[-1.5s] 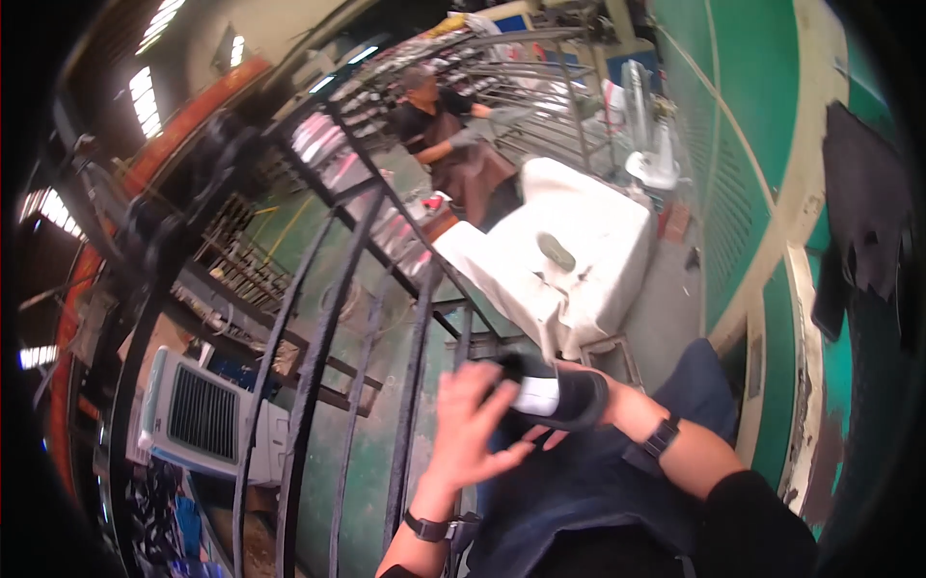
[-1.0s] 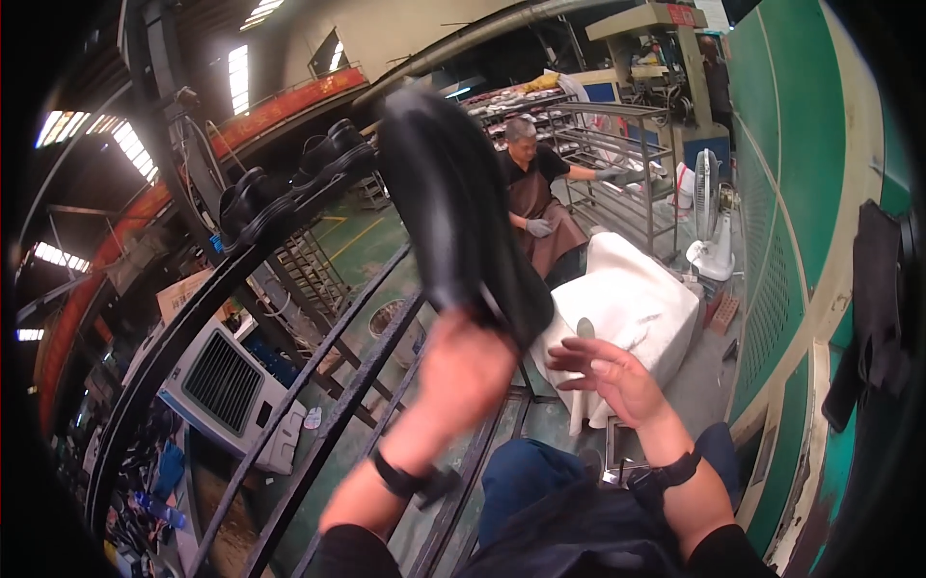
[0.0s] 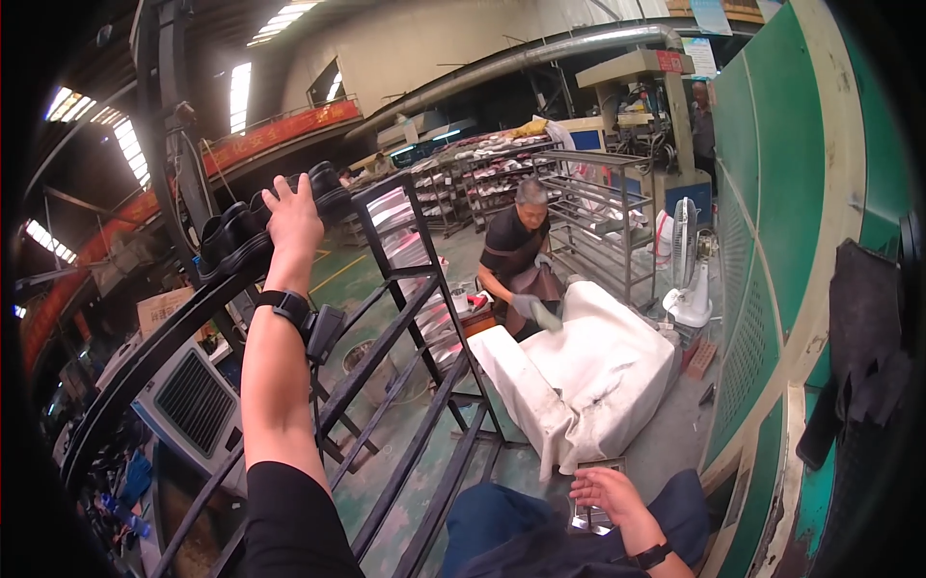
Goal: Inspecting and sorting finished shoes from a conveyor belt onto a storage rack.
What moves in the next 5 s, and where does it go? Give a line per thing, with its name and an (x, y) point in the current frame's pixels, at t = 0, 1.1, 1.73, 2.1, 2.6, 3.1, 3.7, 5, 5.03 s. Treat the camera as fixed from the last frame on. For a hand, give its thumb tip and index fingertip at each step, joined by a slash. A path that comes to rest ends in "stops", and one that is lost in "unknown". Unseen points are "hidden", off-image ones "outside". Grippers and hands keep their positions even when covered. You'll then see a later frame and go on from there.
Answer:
left hand: (305, 218)/(301, 175) (297, 218)/(255, 178) (503, 455)/(508, 441) (482, 465)/(486, 460) (481, 478)/(481, 472) (459, 470)/(459, 463) (481, 496)/(483, 488) (564, 532)/(572, 526) (567, 525)/(573, 518)
right hand: (591, 474)/(577, 475) (554, 471)/(542, 473) (830, 370)/(817, 372) unknown

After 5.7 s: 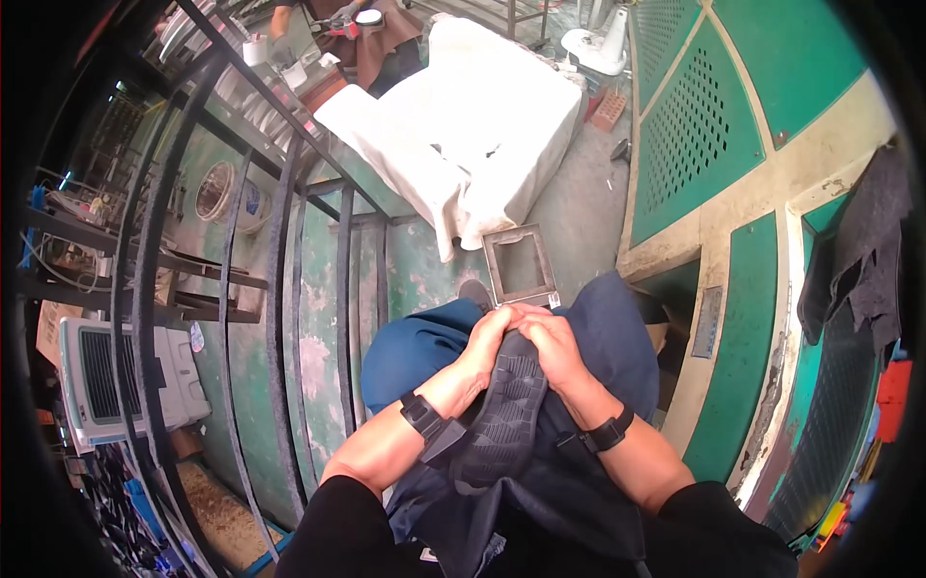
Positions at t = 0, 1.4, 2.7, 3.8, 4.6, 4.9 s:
black leather shoe: (503, 405) (527, 372) (416, 367) hidden hidden hidden
left hand: (515, 308)/(539, 313) (493, 381)/(513, 360) (435, 456)/(416, 403) unknown
right hand: (525, 325)/(504, 326) (574, 287)/(551, 270) (450, 340)/(412, 349) (384, 343)/(363, 337) (452, 272)/(425, 269) (659, 275)/(619, 263)

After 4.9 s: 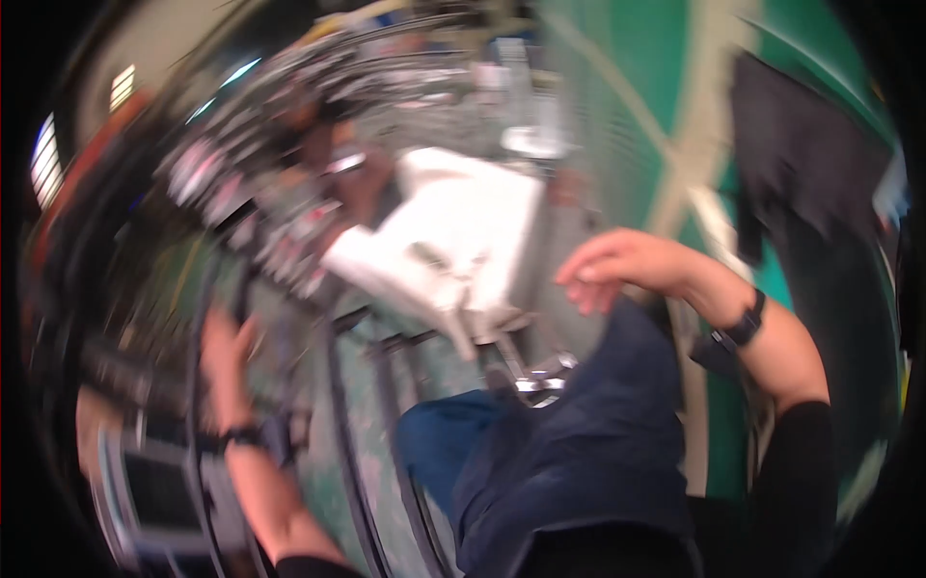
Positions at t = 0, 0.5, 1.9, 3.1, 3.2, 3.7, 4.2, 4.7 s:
black smartphone: hidden (760, 240) (745, 229) (745, 222) (739, 223) (747, 232) stops
left hand: (262, 317)/(227, 303) (253, 316)/(229, 322) (248, 315)/(229, 329) (247, 316)/(228, 331) (248, 315)/(228, 329) (248, 317)/(228, 329) (253, 316)/(231, 326) (454, 146)/(429, 135)
right hand: (589, 271)/(570, 278) (655, 341)/(646, 329) (732, 257)/(750, 224) (747, 255)/(760, 224) (734, 254)/(751, 223) (748, 219)/(756, 209) (657, 348)/(646, 334) (640, 345)/(638, 339)

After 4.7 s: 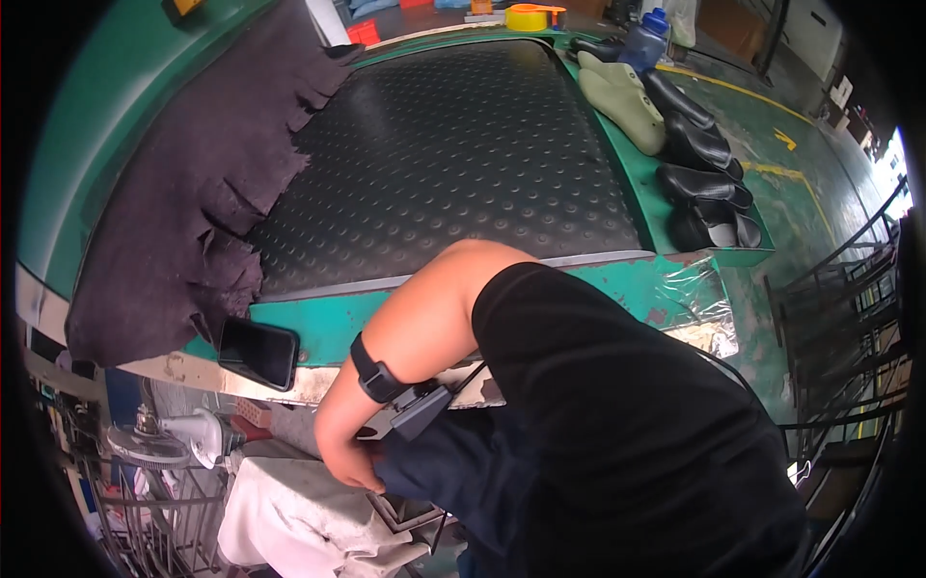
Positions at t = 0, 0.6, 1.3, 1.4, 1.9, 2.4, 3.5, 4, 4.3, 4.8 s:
left hand: outside (194, 556)/(182, 563) (199, 515)/(184, 518) (207, 508)/(190, 510) (259, 529)/(242, 529) unknown
right hand: (388, 491)/(383, 475) (393, 503)/(375, 483) (386, 485)/(378, 467) (383, 483)/(377, 466) (392, 494)/(385, 480) (405, 450)/(388, 445) (394, 445)/(383, 452) (405, 439)/(386, 440) (406, 439)/(387, 441) (409, 449)/(389, 441)

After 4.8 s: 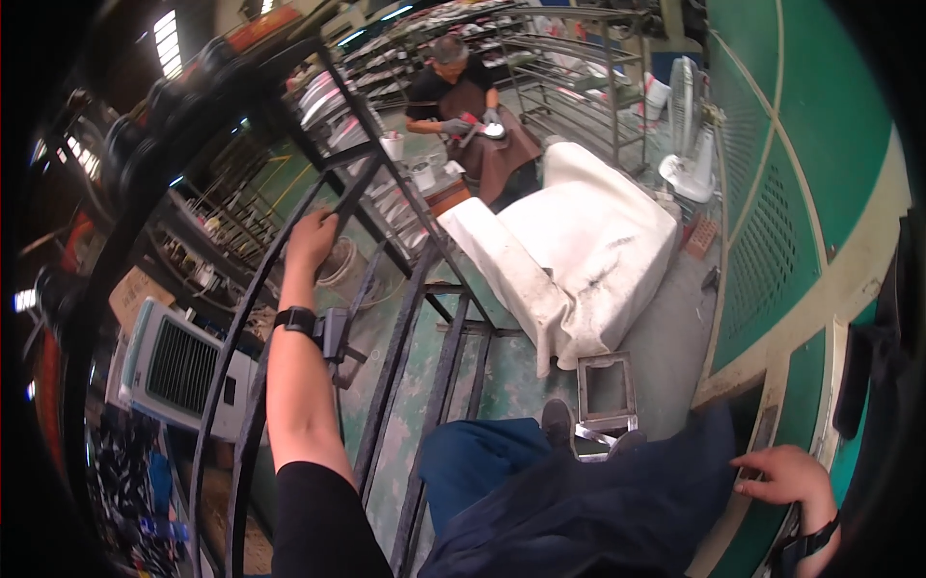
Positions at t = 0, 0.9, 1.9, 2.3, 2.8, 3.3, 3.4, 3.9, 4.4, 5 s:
left hand: (333, 216)/(327, 214) (326, 217)/(320, 216) (326, 217)/(321, 214) (328, 217)/(322, 213) (329, 217)/(321, 215) (326, 210)/(308, 205) (329, 211)/(319, 218) (314, 201)/(294, 192) (291, 210)/(272, 188) (319, 203)/(286, 189)

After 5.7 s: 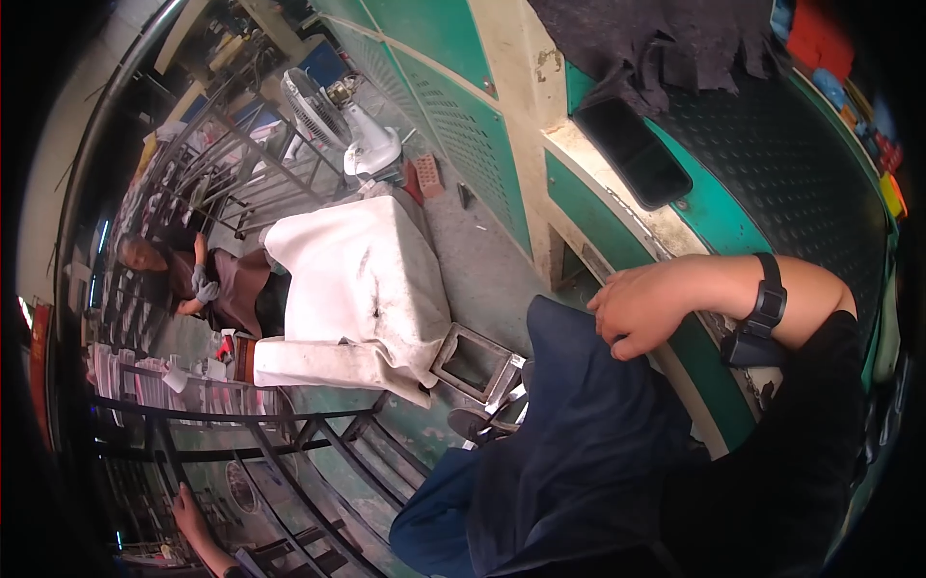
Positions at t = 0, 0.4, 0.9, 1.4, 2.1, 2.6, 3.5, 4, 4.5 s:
left hand: (182, 486)/(174, 488) (183, 490)/(173, 490) (188, 492)/(181, 495) (190, 491)/(183, 494) (194, 539)/(189, 536) (180, 491)/(181, 499) (174, 516)/(147, 517) (166, 496)/(153, 507) (179, 524)/(169, 534)
right hand: (622, 359)/(610, 347) (623, 360)/(615, 347) (614, 363)/(593, 348) (612, 363)/(589, 345) (611, 363)/(586, 344) (604, 366)/(580, 347) stops

